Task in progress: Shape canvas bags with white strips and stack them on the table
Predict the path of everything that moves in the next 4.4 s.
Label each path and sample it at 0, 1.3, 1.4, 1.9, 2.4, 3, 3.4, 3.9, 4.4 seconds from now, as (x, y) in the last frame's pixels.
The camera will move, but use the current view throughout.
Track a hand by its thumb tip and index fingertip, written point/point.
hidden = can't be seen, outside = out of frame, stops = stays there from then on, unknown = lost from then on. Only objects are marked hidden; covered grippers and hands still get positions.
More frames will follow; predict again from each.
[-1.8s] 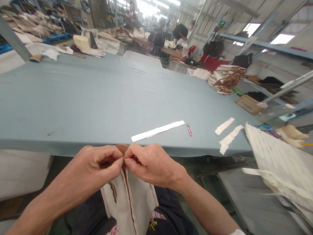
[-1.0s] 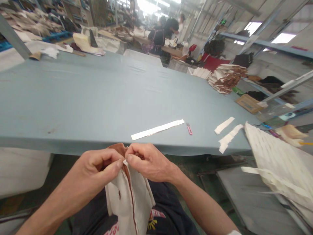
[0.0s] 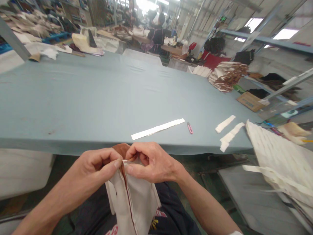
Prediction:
cream canvas bag with brown lining: (132, 197) (131, 195) (131, 195) (131, 201) (139, 200) (133, 204) (130, 199) (128, 195) (128, 192)
left hand: (122, 162)/(115, 176) (115, 165)/(112, 175) (114, 166)/(111, 176) (114, 166)/(112, 175) (119, 166)/(116, 174) (113, 164)/(112, 170) (113, 160)/(115, 171) (120, 160)/(109, 177) (116, 167)/(102, 180)
right hand: (123, 171)/(130, 166) (120, 165)/(122, 165) (120, 164)/(122, 166) (120, 160)/(121, 164) (115, 166)/(128, 164) (123, 164)/(127, 161) (125, 150)/(125, 155) (121, 146)/(121, 155) (113, 177)/(117, 160)

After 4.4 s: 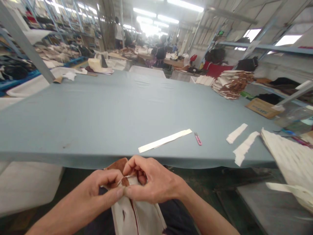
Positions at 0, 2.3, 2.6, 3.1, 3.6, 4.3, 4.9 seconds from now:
cream canvas bag with brown lining: (137, 212) (134, 190) (133, 189) (134, 197) (136, 191) stops
white fabric strip: (166, 139) (166, 139) (167, 139) (167, 138) (166, 136) (199, 125) (160, 130)
left hand: (126, 184)/(111, 198) (127, 172)/(127, 179) (126, 169)/(124, 172) (139, 158)/(140, 152) (142, 158)/(141, 152) (141, 158)/(139, 151) (134, 157)/(134, 157)
right hand: (122, 196)/(126, 176) (138, 156)/(143, 149) (141, 151)/(143, 151) (145, 147)/(145, 151) (169, 128)/(168, 129) (210, 104)/(207, 106) (164, 109)/(169, 115)

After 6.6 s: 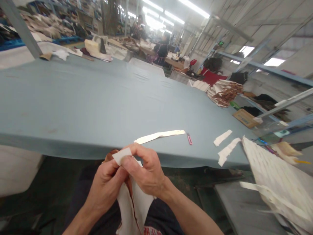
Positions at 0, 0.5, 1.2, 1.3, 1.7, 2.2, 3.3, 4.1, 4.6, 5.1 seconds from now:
cream canvas bag with brown lining: (133, 206) (124, 193) (113, 195) (112, 197) (118, 197) (116, 192) (116, 190) (117, 195) (116, 194) (116, 199)
white fabric strip: (125, 159) (135, 169) (125, 183) (124, 184) (130, 174) (129, 168) (124, 167) (132, 187) (132, 200) (125, 210)
left hand: (133, 161)/(130, 178) (111, 158)/(110, 182) (113, 181)/(112, 191) (117, 178)/(115, 188) (120, 173)/(119, 179) (117, 170)/(116, 172) (116, 169)/(113, 175) (120, 171)/(122, 177) (119, 169)/(118, 175) unknown
right hand: (119, 159)/(119, 166) (134, 156)/(133, 170) (122, 174)/(128, 183) (122, 178)/(129, 185) (124, 171)/(133, 177) (121, 165)/(130, 169) (117, 164)/(125, 167) (118, 159)/(132, 168) (123, 158)/(121, 156) (108, 179)/(111, 157)

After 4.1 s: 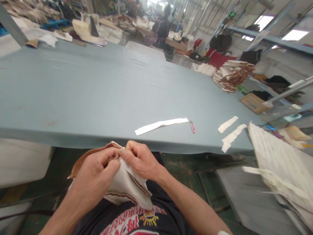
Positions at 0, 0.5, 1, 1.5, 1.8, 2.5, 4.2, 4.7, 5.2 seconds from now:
cream canvas bag with brown lining: (122, 181) (121, 180) (117, 191) (123, 201) (127, 203) (128, 204) (119, 205) (113, 202) (109, 205)
white fabric strip: (133, 175) (135, 187) (125, 198) (116, 203) (128, 204) (129, 204) (119, 210) (121, 213) (120, 214)
right hand: (118, 149)/(132, 157) (123, 148)/(121, 146) (105, 169)/(108, 148) (117, 169)/(132, 165) (105, 183)/(134, 166) (110, 165)/(129, 167) (121, 174)/(129, 175) (114, 183)/(118, 183) (100, 192)/(118, 182)

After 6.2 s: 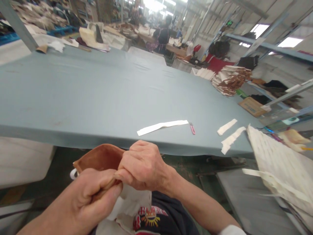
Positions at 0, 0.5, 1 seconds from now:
right hand: (104, 184)/(121, 172) (110, 177)/(120, 174) (106, 179)/(122, 176)

